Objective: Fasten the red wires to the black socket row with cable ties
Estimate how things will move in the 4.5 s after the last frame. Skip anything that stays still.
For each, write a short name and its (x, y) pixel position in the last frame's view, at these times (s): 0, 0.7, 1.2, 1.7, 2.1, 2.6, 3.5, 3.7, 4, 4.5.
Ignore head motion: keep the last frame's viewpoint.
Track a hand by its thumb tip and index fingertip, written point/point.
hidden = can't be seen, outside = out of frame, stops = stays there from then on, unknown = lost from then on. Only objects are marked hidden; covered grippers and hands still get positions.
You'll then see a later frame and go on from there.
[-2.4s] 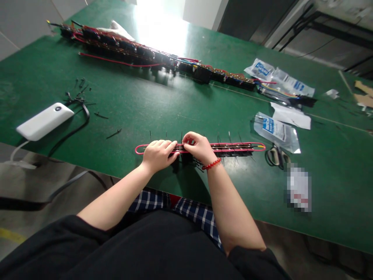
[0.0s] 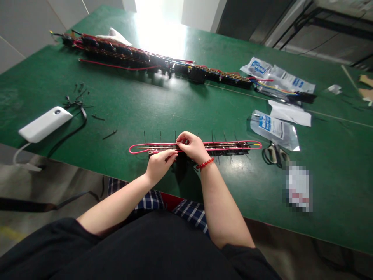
right hand: (179, 143)/(178, 143) (178, 143)/(178, 143) (178, 144)/(177, 143) (178, 147)/(178, 147) (179, 148)/(178, 149) (179, 149)/(177, 150) (176, 149)/(176, 149) stops

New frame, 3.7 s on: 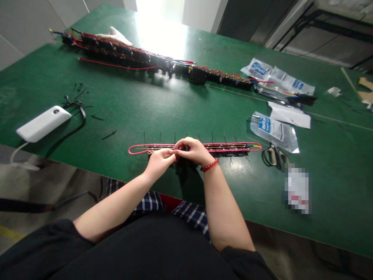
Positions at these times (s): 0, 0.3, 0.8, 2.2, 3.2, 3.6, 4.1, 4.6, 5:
left hand: (179, 154)/(179, 155) (178, 154)/(179, 155) (176, 155)/(175, 153) (176, 156)/(177, 154) (173, 155)/(174, 145) stops
right hand: (175, 151)/(175, 151) (175, 151)/(175, 151) (176, 151)/(177, 152) (178, 147)/(178, 149) (178, 146)/(179, 148) (177, 145)/(178, 148) (180, 160)/(177, 163) (177, 162)/(175, 166) (178, 163)/(175, 166)

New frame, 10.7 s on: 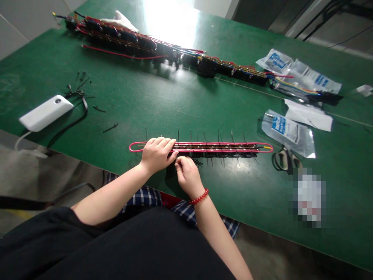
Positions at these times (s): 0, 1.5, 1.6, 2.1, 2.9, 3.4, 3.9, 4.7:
black socket row with looped red wires: (201, 149) (201, 148) (201, 148) (203, 143) (203, 138) stops
left hand: (177, 151)/(175, 141) (177, 151)/(176, 141) (177, 151)/(176, 140) (165, 151)/(172, 147) (166, 148)/(169, 149) (166, 147)/(168, 148) (167, 148)/(168, 148) (166, 148)/(169, 145)
right hand: (177, 163)/(174, 166) (203, 148)/(209, 141) (203, 148)/(209, 140) (206, 143)/(211, 135) (208, 137)/(211, 129) (222, 151)/(224, 145) (197, 175)/(201, 174) (201, 171)/(200, 174)

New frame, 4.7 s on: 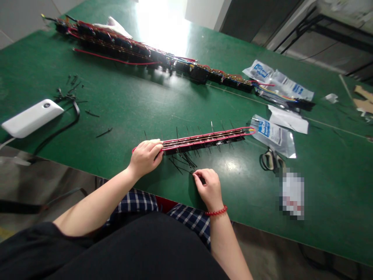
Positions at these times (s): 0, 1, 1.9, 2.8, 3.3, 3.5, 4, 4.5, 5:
black cable tie: (193, 174) (172, 164) (171, 161) (171, 162) (171, 161) (171, 163) (178, 160) stops
left hand: (161, 152)/(164, 149) (166, 164)/(167, 163) (164, 160)/(167, 161) (166, 161)/(167, 161) (166, 161)/(167, 161) (166, 162)/(167, 161) (162, 151)/(162, 142) (161, 151)/(163, 144) (162, 152)/(161, 149)
right hand: (195, 174)/(194, 176) (175, 165)/(171, 164) (173, 162)/(172, 159) (174, 163)/(171, 162) (172, 163)/(170, 161) (174, 162)/(173, 160) (179, 159)/(181, 158) (178, 160)/(179, 158) (177, 159)/(177, 158)

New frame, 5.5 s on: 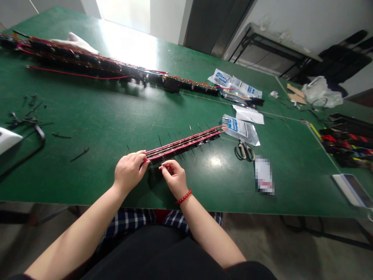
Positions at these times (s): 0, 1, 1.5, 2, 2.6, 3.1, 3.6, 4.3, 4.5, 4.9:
left hand: (148, 161)/(146, 159) (147, 161)/(145, 161) (137, 165)/(136, 162) (135, 165)/(131, 153) (134, 167)/(129, 156) (128, 170)/(118, 169) (131, 175)/(115, 175) (130, 172)/(115, 176) stops

